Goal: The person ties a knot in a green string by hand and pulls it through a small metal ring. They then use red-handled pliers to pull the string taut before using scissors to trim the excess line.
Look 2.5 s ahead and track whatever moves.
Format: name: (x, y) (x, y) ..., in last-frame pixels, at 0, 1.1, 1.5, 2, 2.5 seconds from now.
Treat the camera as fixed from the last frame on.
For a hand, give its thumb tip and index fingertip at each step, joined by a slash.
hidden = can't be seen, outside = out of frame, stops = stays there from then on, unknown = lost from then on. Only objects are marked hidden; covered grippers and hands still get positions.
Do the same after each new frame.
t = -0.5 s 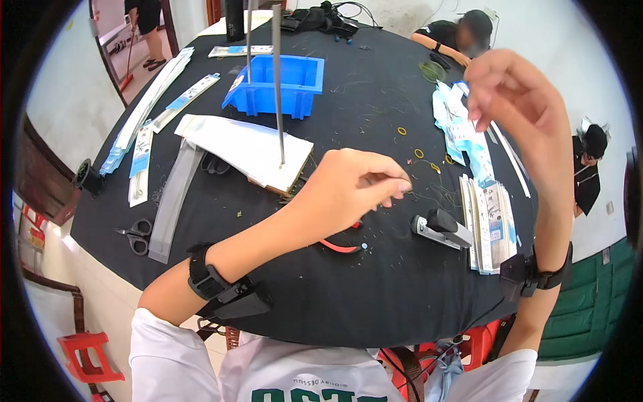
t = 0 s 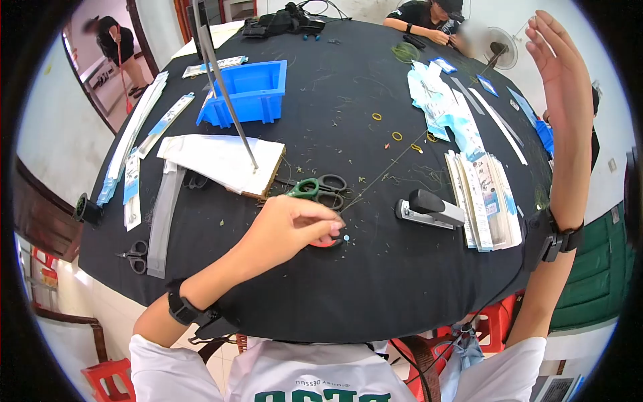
green string: (412, 145) (391, 219) (351, 191) (354, 185) (383, 223)
left hand: (336, 224)/(340, 225) (307, 261)/(316, 223) (312, 212)/(318, 221) (269, 231)/(276, 236) (325, 278)/(327, 284)
right hand: (550, 27)/(535, 14) (498, 49)/(479, 36) (382, 173)/(377, 167) (427, 151)/(420, 144) (448, 157)/(443, 157)

